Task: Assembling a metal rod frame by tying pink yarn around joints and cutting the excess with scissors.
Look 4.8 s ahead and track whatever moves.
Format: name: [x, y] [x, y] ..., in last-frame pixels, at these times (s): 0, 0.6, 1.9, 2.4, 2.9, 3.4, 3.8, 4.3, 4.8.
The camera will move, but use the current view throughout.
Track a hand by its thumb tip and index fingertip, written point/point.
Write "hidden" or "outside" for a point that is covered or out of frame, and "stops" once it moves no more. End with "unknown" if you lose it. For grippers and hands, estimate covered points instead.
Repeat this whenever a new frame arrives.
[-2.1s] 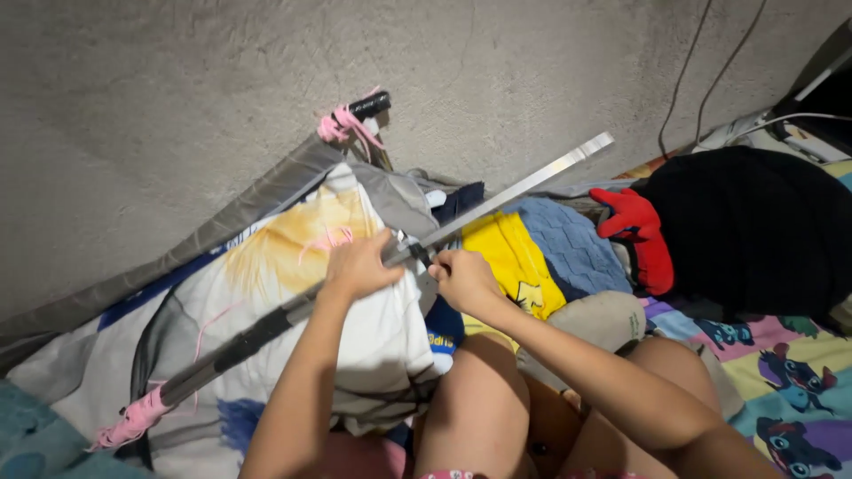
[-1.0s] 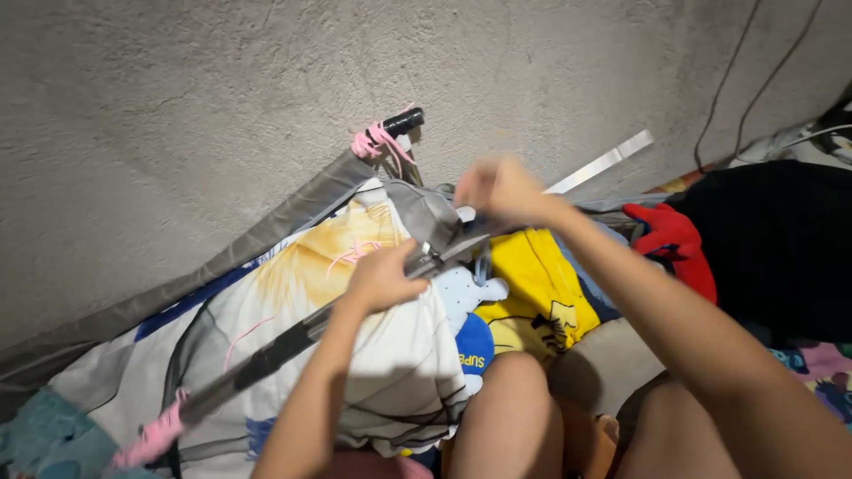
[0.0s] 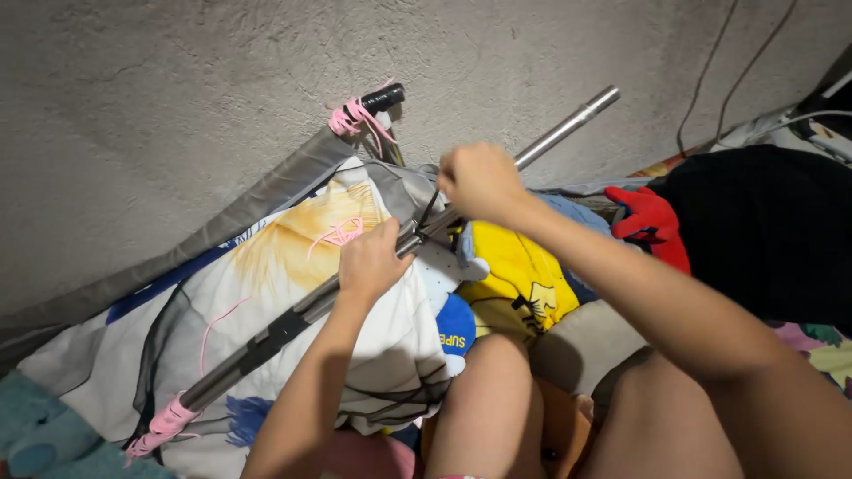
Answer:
metal rod bundle bound with pink yarn and black tape: [379, 262] [371, 265] [386, 225] [396, 221] [392, 250] [383, 267] [370, 244] [406, 268] [406, 268]
loose bunch of pink yarn scraps: [339, 234] [339, 234] [339, 234] [339, 234] [339, 234] [339, 234] [374, 226] [422, 214] [453, 193]
strip of black tape: [429, 210] [464, 185] [417, 199] [417, 197] [436, 233] [517, 190] [510, 105] [476, 113] [422, 142]
left hand: [412, 255]/[393, 234] [405, 258]/[387, 234] [389, 229]/[381, 188] [402, 224]/[392, 205] [423, 245]/[411, 218] [401, 261]/[390, 253] [402, 229]/[381, 207] [502, 231]/[485, 194] [410, 156]/[438, 164]
right hand: [442, 180]/[449, 178] [447, 170]/[464, 156] [442, 200]/[464, 197] [419, 204]/[415, 206] [448, 257]/[449, 257] [517, 101]/[522, 105] [560, 104]/[555, 128] [501, 138]/[482, 95] [430, 140]/[436, 127]

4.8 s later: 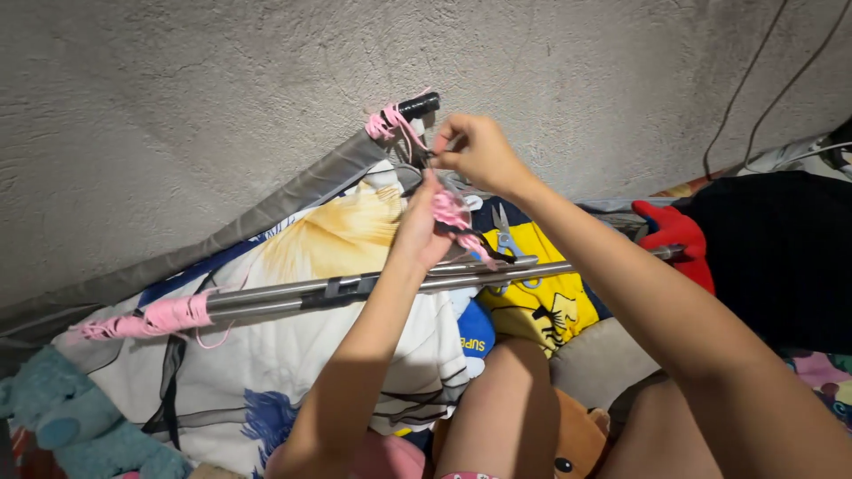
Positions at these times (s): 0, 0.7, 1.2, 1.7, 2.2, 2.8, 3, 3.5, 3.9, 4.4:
metal rod bundle bound with pink yarn and black tape: [393, 282] [393, 282] [393, 282] [393, 282] [393, 282] [393, 282] [348, 338] [305, 321] [313, 322] [269, 319]
blue-handled scissors: [510, 246] hidden hidden [505, 241] [507, 249] [391, 284] [374, 298] [393, 287] [428, 276] [387, 322]
loose bunch of pink yarn scraps: [451, 213] [388, 212] [411, 219] [426, 217] [414, 231] [313, 378] [285, 371] [266, 334] [267, 328] [221, 331]
strip of black tape: [429, 162] [388, 216] [418, 207] [418, 212] [418, 216] [355, 282] [333, 306] [276, 366] [286, 356] [225, 369]
left hand: [417, 174]/[443, 183] [348, 169]/[363, 187] [406, 227]/[413, 193] [442, 241]/[425, 196] [431, 235]/[426, 221] [320, 346]/[321, 364] [271, 332]/[287, 339] [246, 289]/[250, 291] [265, 290]/[257, 287] [214, 291]/[217, 299]
right hand: [435, 162]/[441, 150] [410, 217]/[399, 209] [420, 213]/[411, 209] [515, 248]/[535, 248] [508, 260]/[518, 258] [425, 306]/[424, 292] [396, 327]/[408, 302] [402, 285]/[402, 278] [453, 294]/[446, 259] [410, 335]/[417, 314]

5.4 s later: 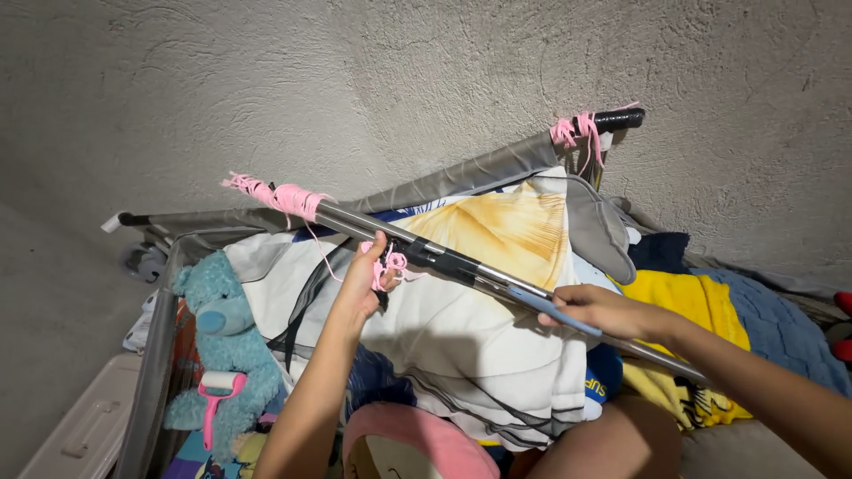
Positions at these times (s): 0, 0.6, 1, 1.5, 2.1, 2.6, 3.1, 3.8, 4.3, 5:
metal rod bundle bound with pink yarn and black tape: [486, 278] [486, 283] [498, 293] [489, 292] [483, 296] [487, 298] [483, 294] [479, 300] [478, 301] [470, 298]
blue-handled scissors: [535, 302] [529, 302] [534, 318] [542, 303] [520, 309] [516, 309] [534, 319] [517, 315] [504, 315] [478, 302]
loose bunch of pink yarn scraps: [389, 267] [391, 267] [403, 266] [394, 258] [392, 262] [392, 267] [390, 266] [388, 282] [376, 281] [373, 279]
strip of black tape: [382, 299] [386, 298] [400, 295] [389, 288] [385, 291] [383, 297] [382, 295] [380, 312] [368, 310] [368, 308]
left hand: [379, 232]/[382, 244] [380, 232]/[385, 245] [396, 230]/[402, 241] [387, 224]/[391, 237] [385, 226]/[389, 238] [387, 233]/[389, 243] [383, 231]/[388, 239] [383, 243]/[388, 250] [370, 242]/[373, 252] [365, 242]/[366, 252]
right hand: [545, 318]/[563, 324] [530, 325]/[565, 325] [541, 337]/[550, 357] [547, 343]/[546, 341] [514, 322]/[535, 342] [514, 331]/[533, 329] [532, 326]/[558, 354] [517, 321]/[551, 345] [503, 341]/[519, 326] [472, 294]/[497, 333]

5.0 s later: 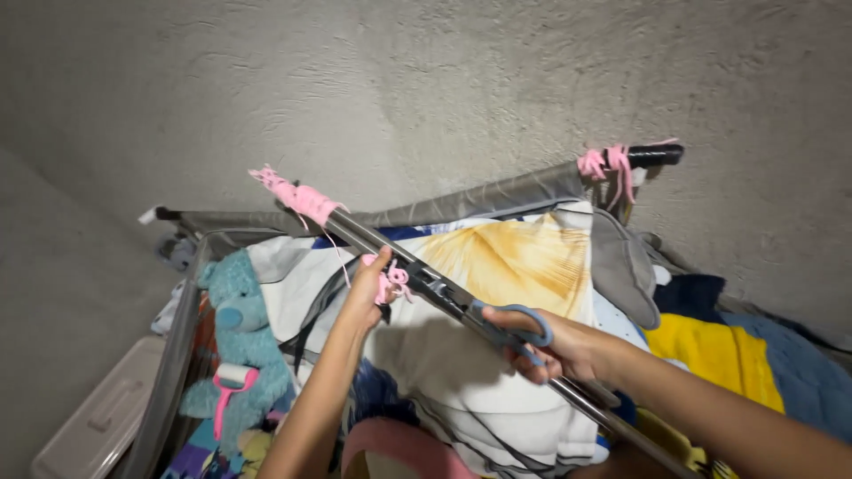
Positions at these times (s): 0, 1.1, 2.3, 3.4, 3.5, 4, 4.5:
metal rod bundle bound with pink yarn and black tape: [486, 322] [513, 312] [503, 312] [502, 321] [511, 327] stops
blue-handled scissors: [495, 321] [540, 340] [527, 265] [540, 297] [538, 300] [576, 307] [527, 282]
loose bunch of pink yarn scraps: [393, 283] [410, 271] [402, 272] [413, 279] [414, 273] stops
strip of black tape: [385, 313] [394, 298] [389, 305] [407, 310] [418, 303] [407, 297] [406, 299]
left hand: [387, 246]/[388, 257] [410, 226]/[415, 235] [400, 229]/[404, 229] [403, 241]/[407, 217] [404, 233]/[412, 209] [414, 233]/[407, 226] [415, 234]/[404, 229]
right hand: [490, 312]/[513, 355] [535, 361]/[543, 377] [562, 297]/[572, 255] [528, 336]/[535, 322] [521, 337]/[528, 323] [608, 337]/[609, 285] [546, 253]/[521, 239]

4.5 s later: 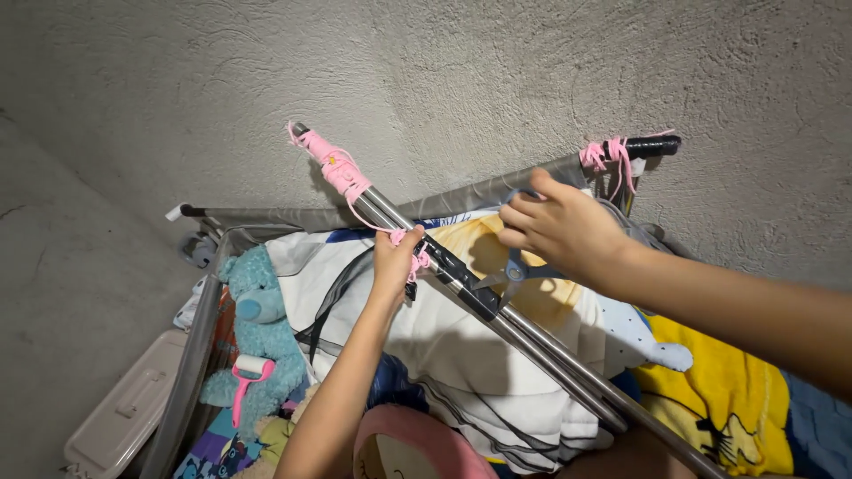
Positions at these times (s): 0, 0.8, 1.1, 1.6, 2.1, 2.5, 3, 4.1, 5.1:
metal rod bundle bound with pink yarn and black tape: [506, 318] [484, 299] [484, 297] [500, 297] [494, 319] stops
blue-handled scissors: [522, 269] [523, 248] [523, 248] [523, 248] [515, 253] [534, 270] [526, 275] [498, 261] [503, 273]
loose bunch of pink yarn scraps: [418, 261] [396, 235] [398, 234] [427, 273] [430, 269] [414, 276] [414, 279] [419, 278] [420, 282]
strip of black tape: [410, 290] [388, 264] [387, 262] [417, 301] [429, 300] [398, 295] [404, 301] [409, 303] [412, 307]
left hand: [419, 229]/[408, 225] [401, 199]/[399, 209] [403, 201]/[402, 215] [437, 242]/[398, 222] [430, 230]/[435, 240] [427, 247]/[426, 251] [419, 250]/[426, 244] [424, 252]/[433, 249] [427, 256]/[434, 254]
right hand: [539, 240]/[515, 227] [462, 315]/[458, 269] [458, 288]/[472, 278] [479, 279]/[488, 271] [544, 267]/[543, 234] [570, 291]/[572, 271] [565, 292]/[530, 236] [547, 265]/[475, 223] [544, 278]/[501, 247]

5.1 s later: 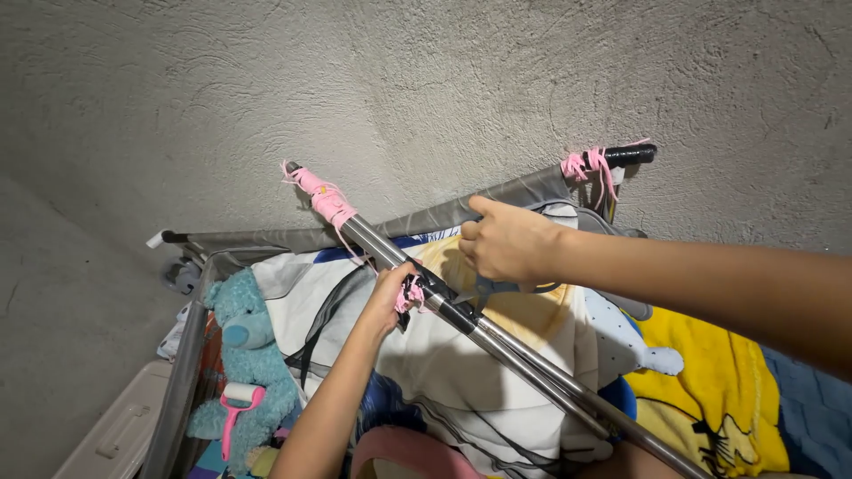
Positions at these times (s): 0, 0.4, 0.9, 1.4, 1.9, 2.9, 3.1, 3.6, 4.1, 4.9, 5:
blue-handled scissors: [489, 283] [526, 298] [519, 297] [519, 282] [457, 259] [477, 288] [490, 266] [449, 246] [458, 269] [524, 245] [524, 245]
loose bunch of pink yarn scraps: [409, 295] [408, 296] [407, 294] [401, 303] [399, 297] [397, 303] [397, 298] [398, 300] [395, 303] stops
strip of black tape: [402, 321] [398, 321] [397, 321] [391, 330] [390, 330] [387, 333] [387, 329] [384, 332] stops
left hand: [415, 268]/[421, 266] [414, 269]/[420, 268] [412, 268]/[416, 275] [408, 276]/[410, 272] [396, 267]/[407, 269] [394, 270]/[405, 274] [396, 270]/[402, 270] [397, 272]/[404, 275] [395, 273]/[400, 273] [405, 279]/[403, 275] [409, 276]/[409, 271]
right hand: [530, 286]/[486, 257] [560, 292]/[563, 281] [552, 286]/[535, 269] [556, 281]/[547, 258] [474, 237]/[459, 225] [504, 281]/[516, 277] [517, 257]/[513, 242] [445, 233]/[440, 222] [485, 257]/[501, 258] [437, 284]/[441, 282] [441, 285]/[442, 288]

